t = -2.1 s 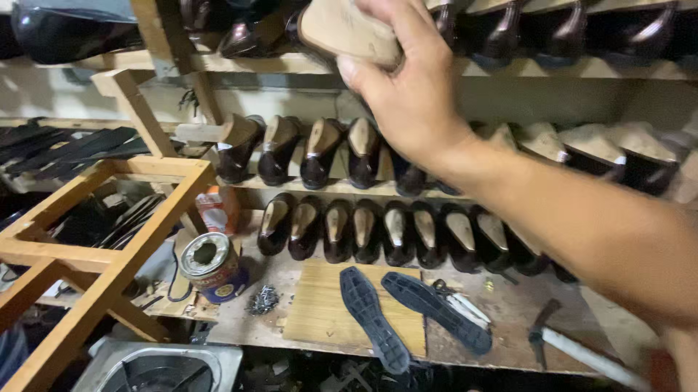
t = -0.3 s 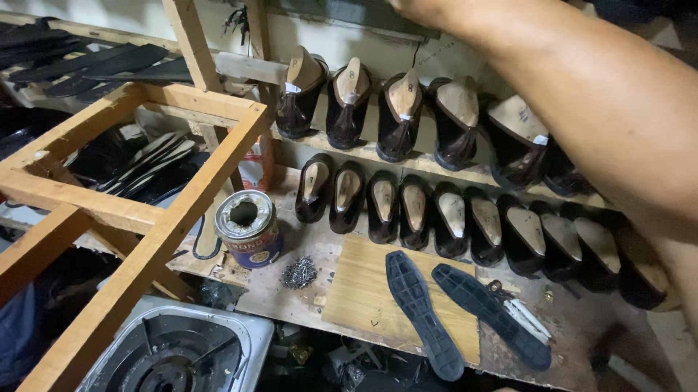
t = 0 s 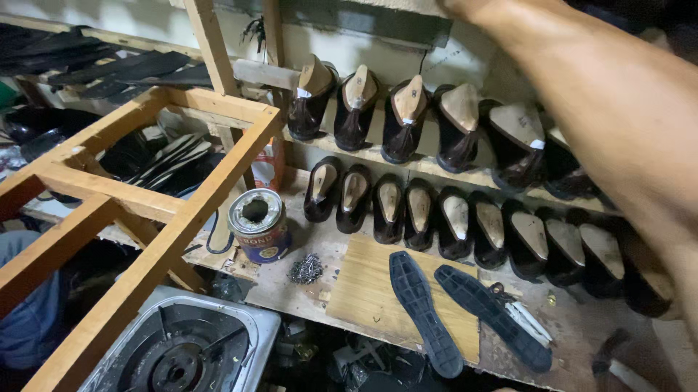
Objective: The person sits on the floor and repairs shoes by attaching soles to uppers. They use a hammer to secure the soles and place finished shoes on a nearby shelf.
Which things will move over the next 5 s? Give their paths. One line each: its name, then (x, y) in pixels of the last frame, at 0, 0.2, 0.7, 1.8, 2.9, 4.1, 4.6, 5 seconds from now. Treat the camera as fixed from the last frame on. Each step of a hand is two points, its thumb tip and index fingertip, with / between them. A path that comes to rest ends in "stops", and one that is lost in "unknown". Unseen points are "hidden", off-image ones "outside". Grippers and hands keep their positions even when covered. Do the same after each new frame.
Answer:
black rubber sole: (424, 313) (424, 313) (424, 313) (424, 313) (425, 308) outside outside outside

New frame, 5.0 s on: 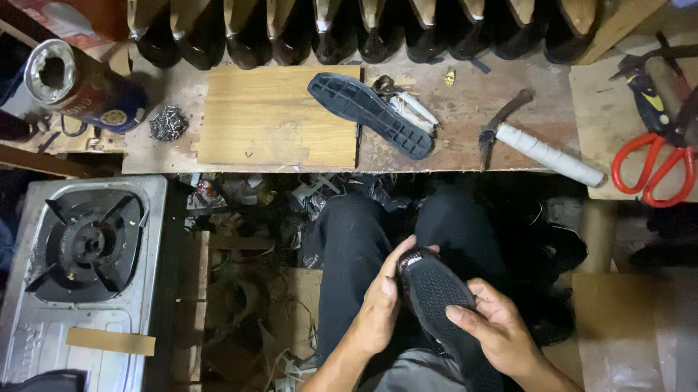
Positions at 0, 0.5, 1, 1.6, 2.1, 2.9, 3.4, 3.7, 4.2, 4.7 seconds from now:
glossy brown shoe on wooden last: (416, 279) (415, 286) (413, 292) (411, 306) (408, 310) (401, 320) (395, 321) (407, 325) (420, 329) (427, 297)
black rubber sole: (449, 316) (445, 313) (439, 321) (421, 339) (414, 338) (400, 345) (393, 345) (404, 350) (419, 353) (431, 320)
left hand: (385, 280)/(415, 240) (417, 284)/(416, 249) (402, 292)/(397, 254) (378, 308)/(385, 286) (376, 319)/(376, 300) (362, 333)/(369, 311) (369, 335)/(372, 317) (368, 340)/(375, 320) (392, 345)/(390, 324) (396, 326)/(387, 308)
right hand: (454, 311)/(449, 299) (454, 314)/(450, 302) (448, 321)/(442, 308) (428, 348)/(430, 334) (418, 345)/(422, 331) (424, 359)/(435, 350) (412, 349)/(420, 341) (436, 368)/(448, 350) (440, 363)/(451, 354) (458, 327)/(460, 292)

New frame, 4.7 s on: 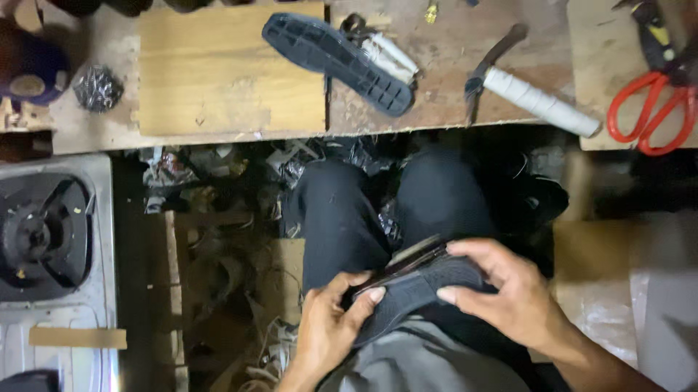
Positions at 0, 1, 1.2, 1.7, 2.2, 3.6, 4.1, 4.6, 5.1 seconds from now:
glossy brown shoe on wooden last: (412, 265) (402, 208) (403, 202) (410, 193) (411, 198) (412, 287) (408, 294) (388, 295) (365, 312)
black rubber sole: (417, 290) (404, 253) (405, 246) (410, 234) (413, 237) (415, 318) (410, 325) (389, 318) (363, 324)
left hand: (381, 296)/(371, 277) (393, 232)/(384, 214) (398, 216)/(383, 205) (400, 205)/(383, 202) (401, 210)/(392, 165) (415, 309)/(411, 283) (417, 322)/(409, 299) (390, 320)/(383, 297) (368, 335)/(368, 314)
right hand: (446, 293)/(447, 256) (416, 246)/(429, 225) (418, 239)/(431, 219) (420, 228)/(431, 217) (425, 229)/(435, 217) (410, 309)/(424, 295) (407, 315)/(419, 301) (387, 320)/(403, 305) (369, 327)/(384, 313)

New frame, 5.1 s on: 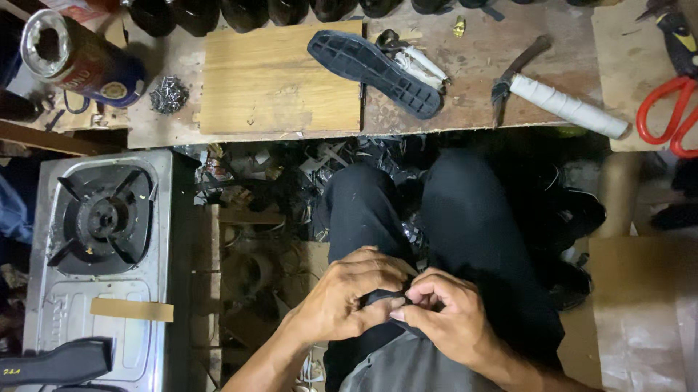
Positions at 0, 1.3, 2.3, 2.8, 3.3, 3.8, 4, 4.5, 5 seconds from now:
glossy brown shoe on wooden last: (395, 294) (408, 304) (436, 322) (470, 336) (471, 341) (452, 345) (439, 341) (441, 352) (443, 351)
black rubber sole: (393, 305) (412, 330) (438, 344) (474, 354) (472, 359) (469, 362) (468, 361) (468, 374) (468, 374)
left hand: (398, 309)/(399, 290) (396, 333)/(380, 314) (418, 380)/(421, 311) (477, 375)/(477, 314) (474, 378)/(475, 319) (474, 378)/(474, 328) (472, 374)/(477, 327) (464, 386)/(473, 338) (469, 386)/(472, 336)
right hand: (397, 312)/(412, 300) (432, 325)/(445, 300) (464, 345)/(466, 313) (493, 363)/(503, 341) (489, 369)/(506, 359) (486, 370)/(497, 345) (473, 371)/(484, 344) (488, 388)/(492, 356) (501, 372)/(492, 344)

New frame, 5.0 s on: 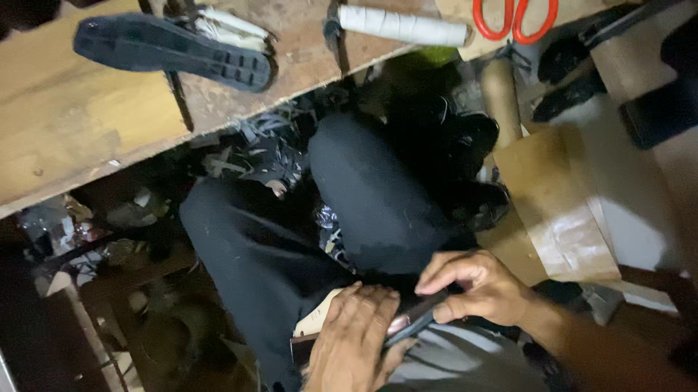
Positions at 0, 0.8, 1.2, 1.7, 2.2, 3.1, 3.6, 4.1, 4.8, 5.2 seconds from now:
glossy brown shoe on wooden last: (373, 320) (314, 280) (332, 290) (345, 284) (350, 281) (362, 279) (362, 286) (337, 286) (337, 307) (328, 292)
black rubber sole: (404, 332) (322, 304) (338, 316) (352, 310) (361, 300) (375, 299) (380, 300) (351, 311) (358, 333) (351, 282)
hammer with white wrapped handle: (384, 24) (384, 24) (384, 24) (384, 24) (384, 24) (384, 24) (384, 24) (384, 24) (384, 24) (379, 8)
left hand: (409, 344)/(393, 292) (298, 331)/(273, 312) (324, 343)/(305, 298) (339, 329)/(323, 293) (331, 331)/(314, 292) (341, 333)/(325, 294) (334, 347)/(322, 306) (328, 346)/(284, 302) (290, 305)/(299, 278) (269, 236)/(290, 200)
right hand: (435, 313)/(419, 289) (349, 299)/(337, 267) (366, 306)/(360, 285) (367, 304)/(379, 290) (398, 292)/(382, 254) (407, 291)/(416, 275) (417, 289)/(413, 264) (382, 292)/(373, 262) (358, 311)/(346, 276) (361, 29)/outside

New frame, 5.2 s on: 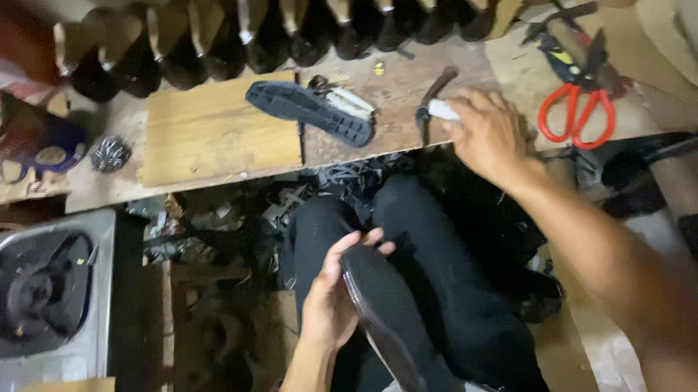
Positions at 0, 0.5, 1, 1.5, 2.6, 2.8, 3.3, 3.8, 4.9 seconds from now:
glossy brown shoe on wooden last: (376, 324) (397, 313) (388, 292) (383, 263) (424, 355) (437, 372) (463, 368) (382, 288) (387, 285)
black rubber sole: (397, 321) (423, 310) (408, 284) (397, 262) (442, 361) (455, 377) (484, 371) (402, 281) (412, 278)
hammer with white wrapped handle: (460, 114) (484, 294) (469, 300) (460, 254) (537, 354) (547, 364) (536, 366) outside (497, 326)
left hand: (342, 264)/(361, 241) (366, 233)/(381, 235) (378, 222)/(383, 227) (405, 240)/(379, 223) (431, 348)/(436, 321) (436, 355)/(456, 327) outside/(464, 307) (382, 299)/(412, 294) (388, 303)/(399, 290)
right hand: (444, 127)/(445, 106) (458, 260)/(445, 238) (436, 276)/(429, 264) (418, 239)/(411, 234) (495, 368)/(477, 334) (504, 369)/(481, 342) (506, 376)/(488, 313) (456, 385)/(462, 329) (463, 314)/(461, 303)

